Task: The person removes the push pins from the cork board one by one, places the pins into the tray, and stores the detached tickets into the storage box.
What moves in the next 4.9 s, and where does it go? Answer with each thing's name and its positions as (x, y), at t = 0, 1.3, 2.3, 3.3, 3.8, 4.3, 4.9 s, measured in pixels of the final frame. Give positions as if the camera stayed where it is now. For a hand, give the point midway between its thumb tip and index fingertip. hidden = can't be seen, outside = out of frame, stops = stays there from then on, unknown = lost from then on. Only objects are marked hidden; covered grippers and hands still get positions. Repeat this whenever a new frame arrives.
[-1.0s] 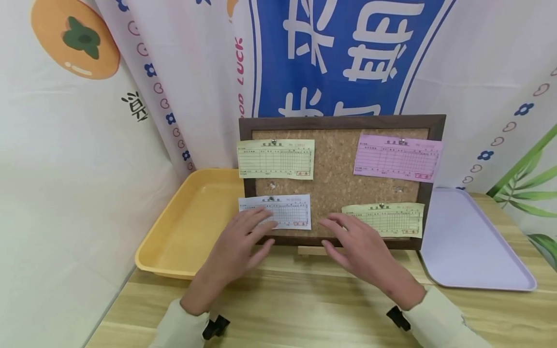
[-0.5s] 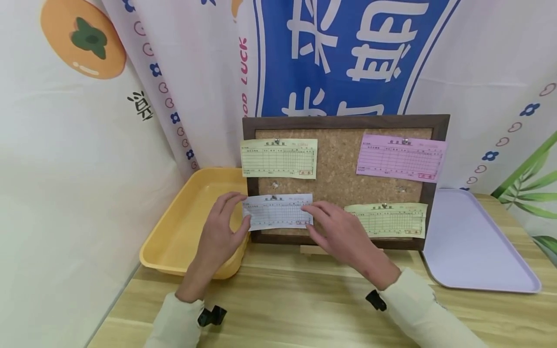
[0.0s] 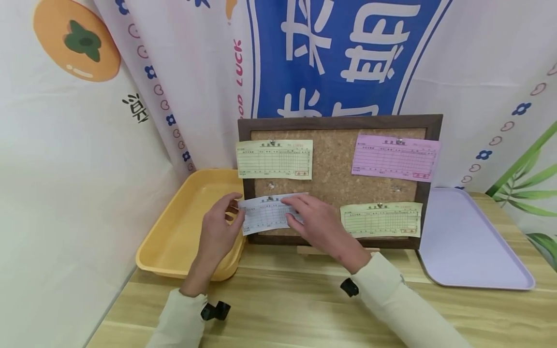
right hand: (276, 208) (261, 199) stops

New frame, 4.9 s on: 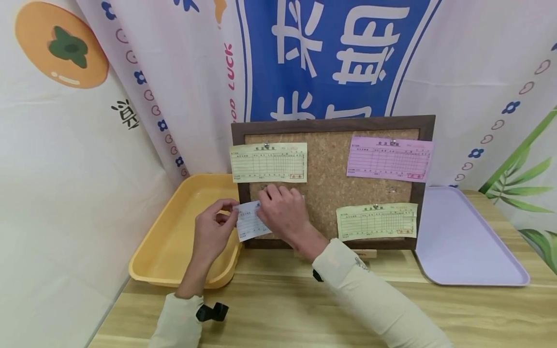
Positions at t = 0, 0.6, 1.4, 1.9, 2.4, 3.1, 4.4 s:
left hand: (231, 208) (231, 208) (231, 208) (231, 208) (232, 208) (231, 208) (210, 218)
right hand: (258, 202) (255, 202) (257, 203) (257, 203) (258, 203) (261, 207) (340, 232)

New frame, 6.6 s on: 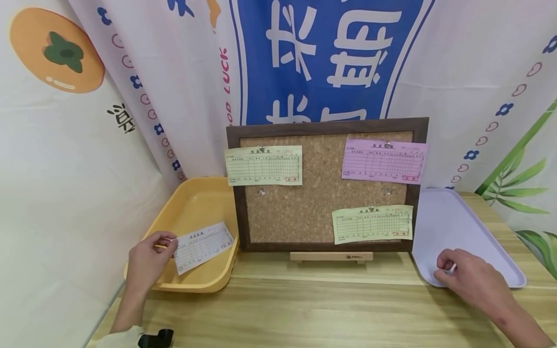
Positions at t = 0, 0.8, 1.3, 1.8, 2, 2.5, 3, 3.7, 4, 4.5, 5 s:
left hand: (170, 239) (205, 233) (256, 243) (297, 251) (311, 253) (327, 244) (332, 243) (338, 237) (340, 240) (340, 243) (337, 243)
right hand: (430, 271) (428, 265) (413, 253) (389, 238) (379, 231) (366, 217) (366, 212) stops

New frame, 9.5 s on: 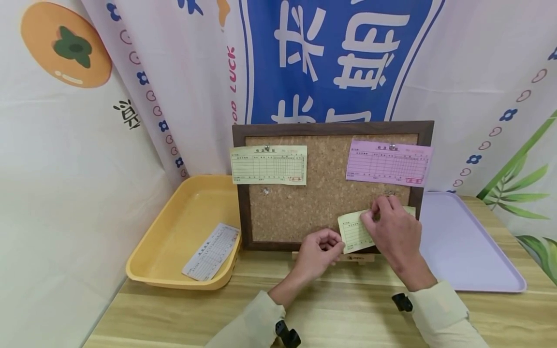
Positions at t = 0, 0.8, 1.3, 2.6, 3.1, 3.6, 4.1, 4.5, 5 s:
yellow-green paper ticket: (364, 229) (364, 229) (365, 230) (365, 230) (365, 229) (361, 226) (334, 217) (311, 216) (279, 209)
left hand: (337, 243) (337, 244) (337, 244) (337, 244) (334, 245) (319, 242) (293, 232) (266, 224) (237, 218)
right hand: (367, 213) (368, 214) (367, 213) (369, 215) (371, 219) (386, 227) (411, 233) (424, 236) (427, 240)

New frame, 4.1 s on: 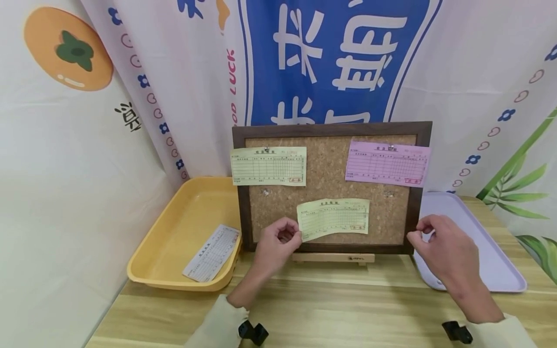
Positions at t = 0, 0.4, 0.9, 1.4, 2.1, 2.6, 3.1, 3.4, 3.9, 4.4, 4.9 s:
yellow-green paper ticket: (333, 217) (310, 216) (279, 210) (247, 215) (219, 227) (219, 234) (218, 246) stops
left hand: (293, 232) (266, 224) (237, 219) (208, 225) (187, 236) (191, 239) (197, 235) (204, 229) (217, 220) (223, 205) (226, 187)
right hand: (410, 233) (423, 236) (427, 240) (430, 246) (428, 250) (426, 254) (424, 255) (418, 247) (397, 234) (361, 223) (326, 211)

